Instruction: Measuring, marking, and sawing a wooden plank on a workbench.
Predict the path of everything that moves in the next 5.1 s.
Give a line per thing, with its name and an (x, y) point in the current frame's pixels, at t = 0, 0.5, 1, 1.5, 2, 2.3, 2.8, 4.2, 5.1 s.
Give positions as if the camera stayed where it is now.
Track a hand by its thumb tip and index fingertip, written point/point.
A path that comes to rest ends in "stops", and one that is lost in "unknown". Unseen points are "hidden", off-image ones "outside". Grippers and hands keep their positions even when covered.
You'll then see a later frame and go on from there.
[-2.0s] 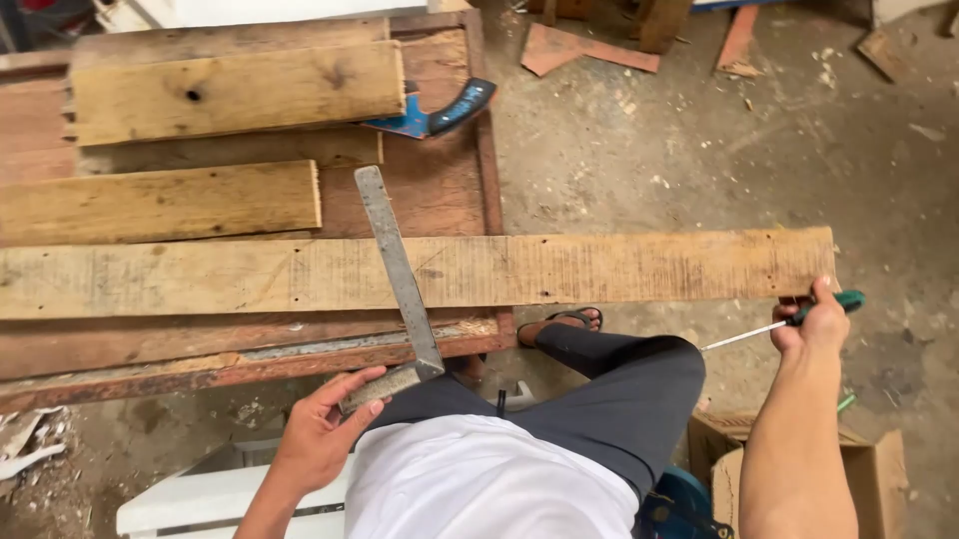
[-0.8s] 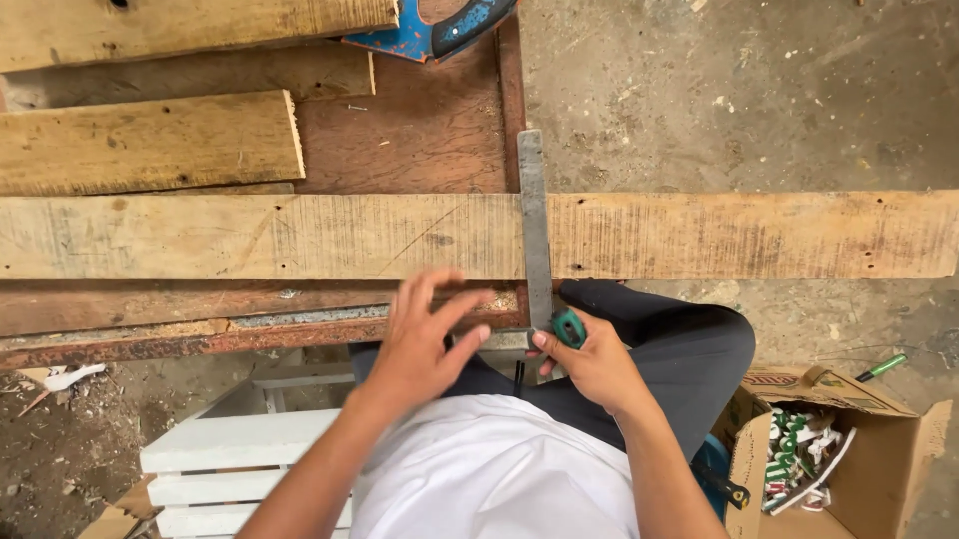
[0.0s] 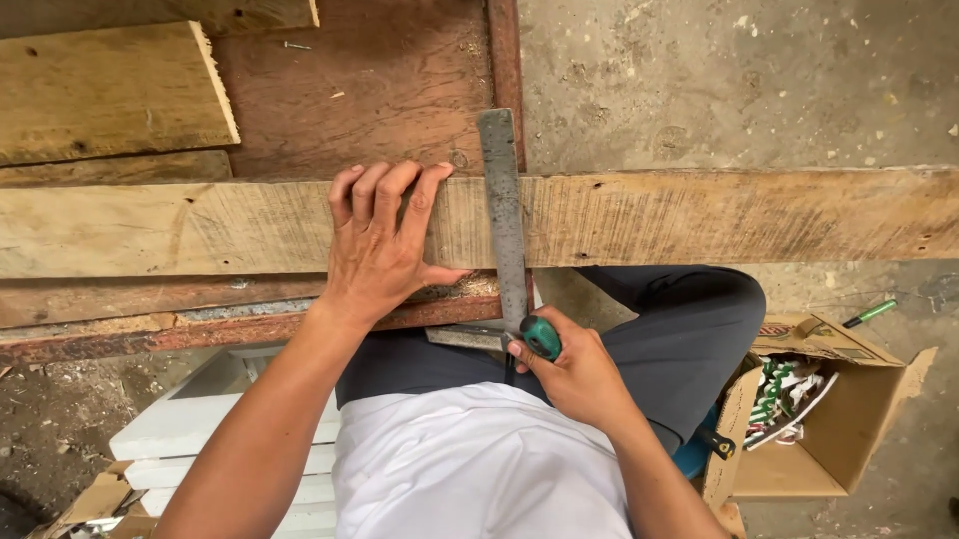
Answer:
long wooden plank: (447, 223) (460, 185) (473, 170) (454, 176) stops
metal try square: (509, 262) (551, 240) (564, 203) (590, 337) (576, 163) (571, 182) (598, 168) (596, 177) (596, 177)
green-handled screwdriver: (538, 338) (576, 328) (596, 285) (681, 336) (750, 90) (706, 39) (728, 40) outside (932, 338)
left hand: (458, 282)/(444, 168) (476, 248)/(464, 120) (508, 242)/(493, 100) (540, 332)/(521, 326) (572, 211)/(563, 217) (582, 160)/(550, 92) (612, 171)/(597, 99) (608, 187)/(603, 74) (606, 185)/(599, 74)
right hand: (511, 348)/(519, 342) (540, 335)/(547, 330) (561, 290)/(564, 292) (631, 359)/(621, 342) (686, 115)/(692, 82) (660, 72)/(657, 57) (695, 68)/(688, 53) outside outside/(956, 336)

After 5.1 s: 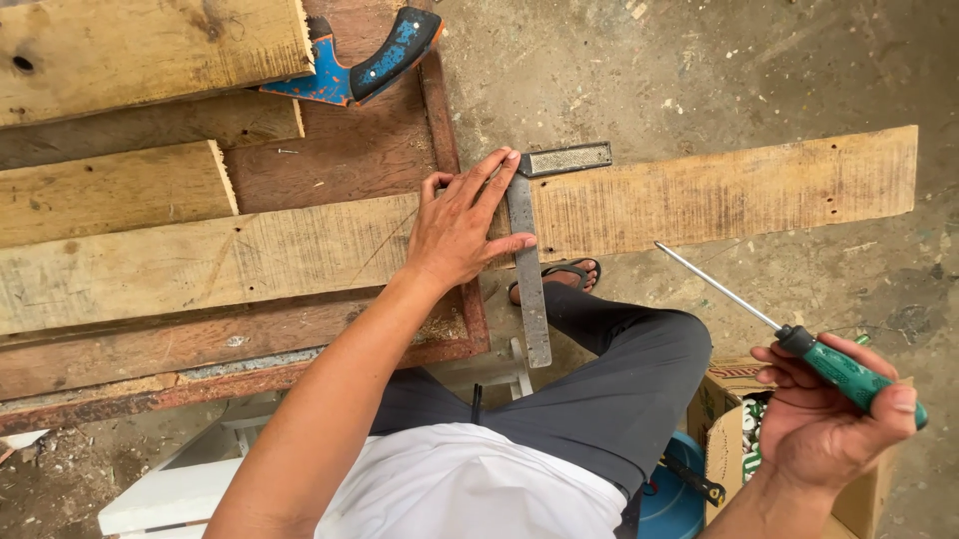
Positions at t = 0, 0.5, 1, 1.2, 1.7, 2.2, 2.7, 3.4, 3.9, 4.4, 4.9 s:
green-handled screwdriver: (797, 341) (709, 319) (627, 271) (623, 264) (631, 241) (634, 239) (641, 244) (636, 233) (629, 241) (626, 244) (678, 242)
left hand: (534, 239)/(514, 157) (533, 239)/(514, 157) (535, 246)/(515, 157) (535, 245)/(515, 156) (535, 246)/(517, 158) (536, 245)/(517, 157) (533, 244)/(515, 155) (535, 253)/(517, 156) (534, 266)/(518, 157) stops
right hand: (902, 388)/(819, 339) (743, 340)/(743, 326) (642, 282)/(650, 270) (639, 274)/(646, 262) (643, 248)/(651, 239) (653, 244)/(658, 237) (667, 250)/(670, 243) (650, 237)/(656, 235) (640, 243)/(649, 244) (638, 249)/(643, 247) (650, 186)/(647, 121)

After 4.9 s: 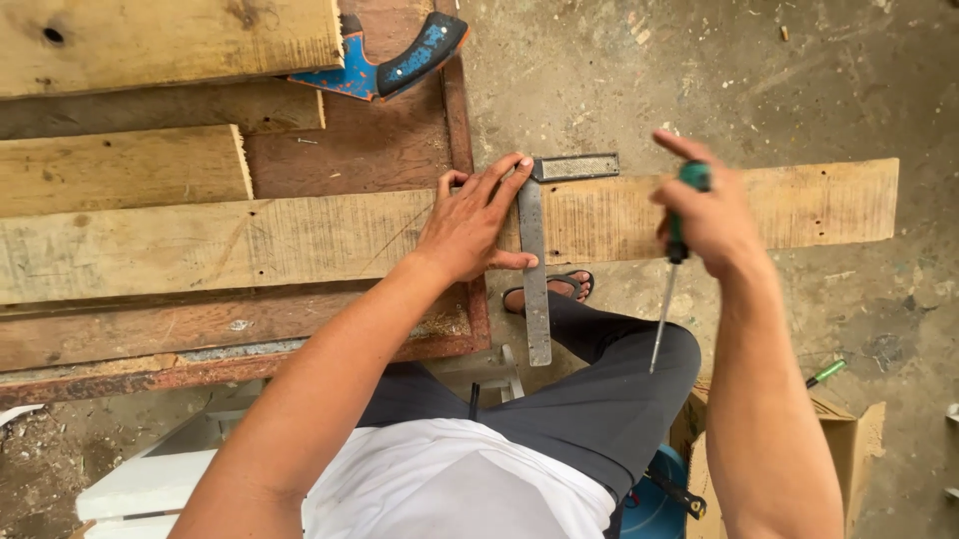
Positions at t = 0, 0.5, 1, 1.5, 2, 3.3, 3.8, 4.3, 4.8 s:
green-handled screwdriver: (677, 252) (651, 248) (653, 252) (652, 254) (650, 254) (687, 219) (672, 250) (632, 240) (632, 240)
right hand: (654, 197)/(654, 137) (629, 210)/(618, 156) (629, 215)/(618, 163) (626, 217)/(617, 166) (626, 220)/(616, 167) (744, 206)/(722, 218) (690, 182)/(688, 205) (621, 190)/(633, 220) (623, 194)/(633, 221)

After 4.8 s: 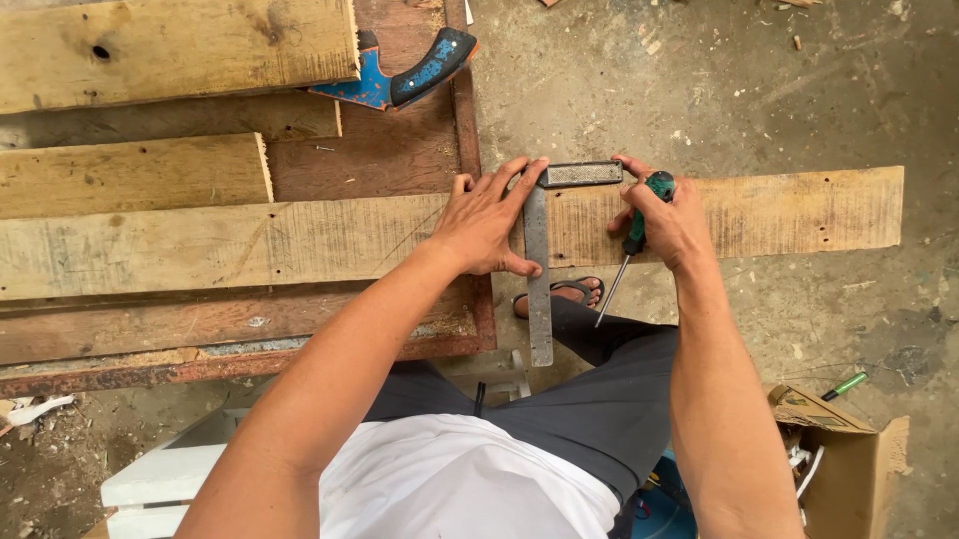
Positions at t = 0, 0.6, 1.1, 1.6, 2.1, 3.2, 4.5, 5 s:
green-handled screwdriver: (634, 243) (636, 242) (643, 238) (724, 215) (696, 263) (648, 251) (688, 197) (656, 259)
right hand: (625, 197)/(635, 224) (622, 190)/(626, 215) (638, 183)/(618, 187) (817, 198)/(757, 205) (758, 231)/(737, 247) (683, 237)/(679, 248) (706, 169)/(707, 177) (696, 247)/(691, 258)

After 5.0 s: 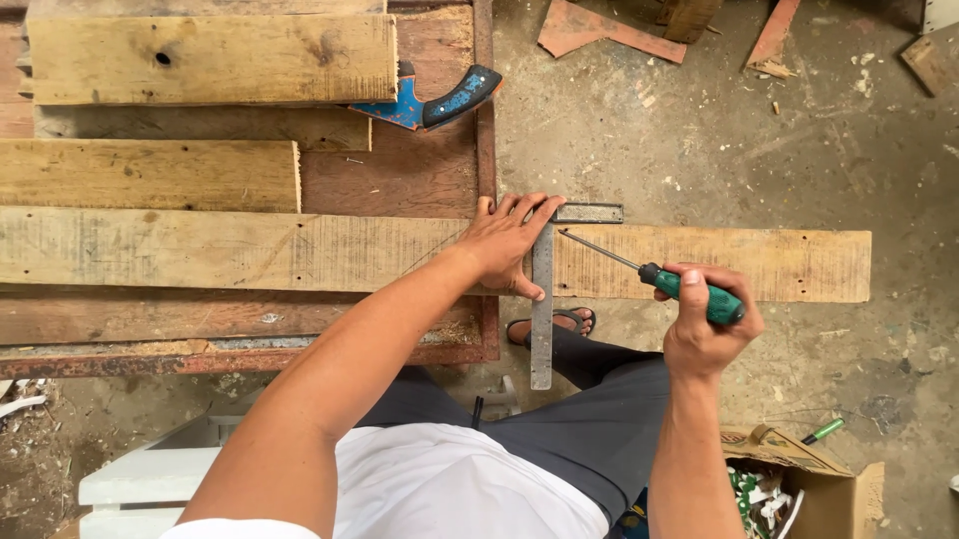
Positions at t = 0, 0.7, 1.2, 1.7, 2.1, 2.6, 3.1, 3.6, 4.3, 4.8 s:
green-handled screwdriver: (653, 275) (641, 269) (629, 285) (625, 332) (654, 371) (627, 288) (614, 282) (620, 355) (633, 283) (629, 269)
right hand: (690, 267)/(685, 277) (673, 262)/(668, 269) (647, 282)/(647, 292) (637, 333)/(637, 344) (669, 372)/(663, 367) (641, 291)/(636, 290) (618, 286)/(617, 286) (612, 366)/(605, 361) (648, 286)/(640, 287) (641, 268)/(637, 271)

